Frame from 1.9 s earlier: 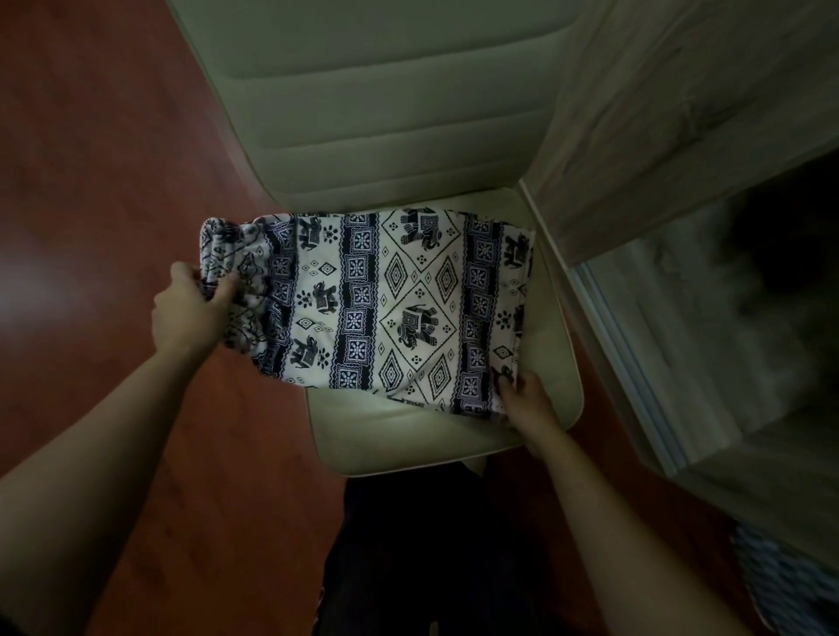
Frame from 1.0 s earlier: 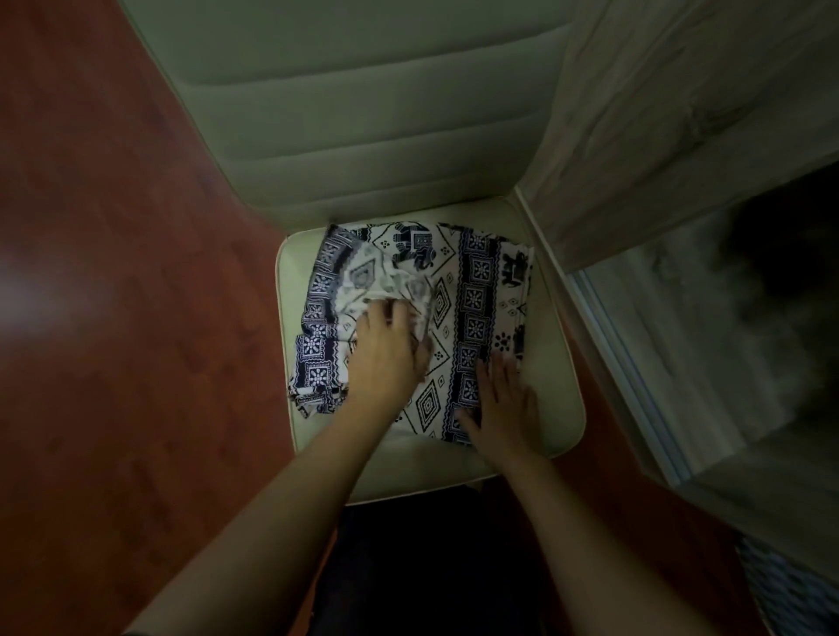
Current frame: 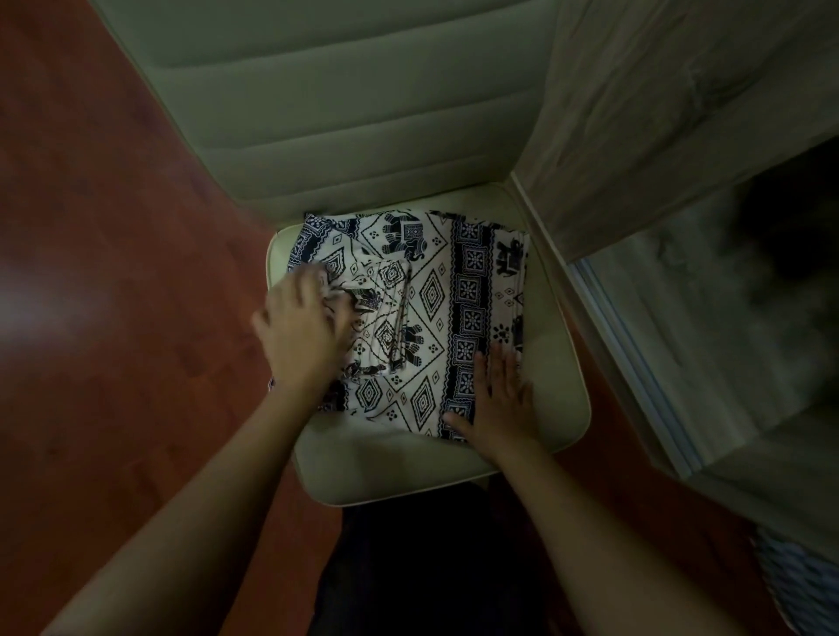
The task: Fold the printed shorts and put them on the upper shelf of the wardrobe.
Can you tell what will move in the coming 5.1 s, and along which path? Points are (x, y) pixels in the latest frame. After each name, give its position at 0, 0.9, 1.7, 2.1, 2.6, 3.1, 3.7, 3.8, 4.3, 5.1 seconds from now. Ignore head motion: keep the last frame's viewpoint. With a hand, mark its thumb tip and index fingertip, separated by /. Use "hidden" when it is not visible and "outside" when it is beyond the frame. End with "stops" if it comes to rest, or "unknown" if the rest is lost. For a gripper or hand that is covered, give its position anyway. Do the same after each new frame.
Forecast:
elephant-print shorts: (406, 321) (417, 298) (409, 318) (414, 314) (415, 320) (413, 319) (413, 325) (416, 325) hidden hidden
left hand: (350, 291)/(314, 263) (423, 345)/(446, 307) (305, 279)/(287, 292) (281, 247)/(275, 266) (311, 326)/(307, 354) (296, 318)/(284, 332) (338, 336)/(328, 333) (334, 327)/(322, 323) unknown
right hand: (441, 412)/(484, 350) (542, 326)/(498, 332) (521, 293)/(519, 306) (533, 292)/(527, 303) (507, 330)/(497, 338) (502, 310)/(526, 316) (464, 332)/(483, 317) (473, 329)/(495, 310) unknown

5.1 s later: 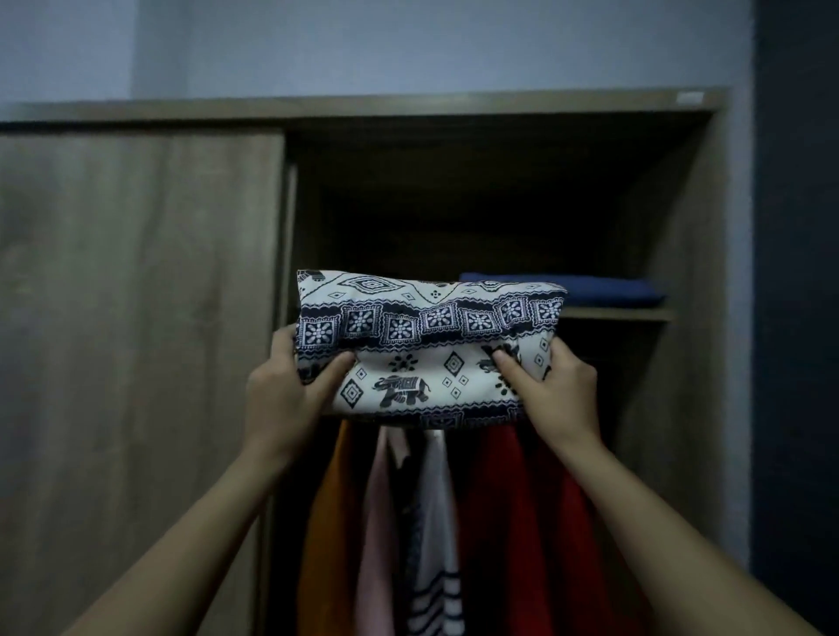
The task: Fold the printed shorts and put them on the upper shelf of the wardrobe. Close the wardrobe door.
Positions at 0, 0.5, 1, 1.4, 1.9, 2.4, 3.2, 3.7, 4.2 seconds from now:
elephant-print shorts: (427, 348) (558, 247) (543, 268) (544, 267) (556, 270) hidden hidden hidden hidden
wooden sliding wardrobe door: (131, 380) (131, 380) (131, 380) (131, 380) (131, 380) (131, 380) (115, 532) (127, 517) (258, 494)
left hand: (358, 353)/(322, 327) (501, 243)/(468, 229) (493, 245)/(459, 249) (527, 236)/(510, 233) (510, 256)/(499, 241) (314, 530)/(296, 486) (253, 557)/(237, 517) (262, 563)/(247, 518) (392, 585)/(392, 535)
right hand: (505, 350)/(521, 346) (621, 241)/(643, 244) (609, 253)/(643, 234) (574, 238)/(578, 229) (598, 239)/(586, 237) (355, 586)/(342, 582) outside outside outside

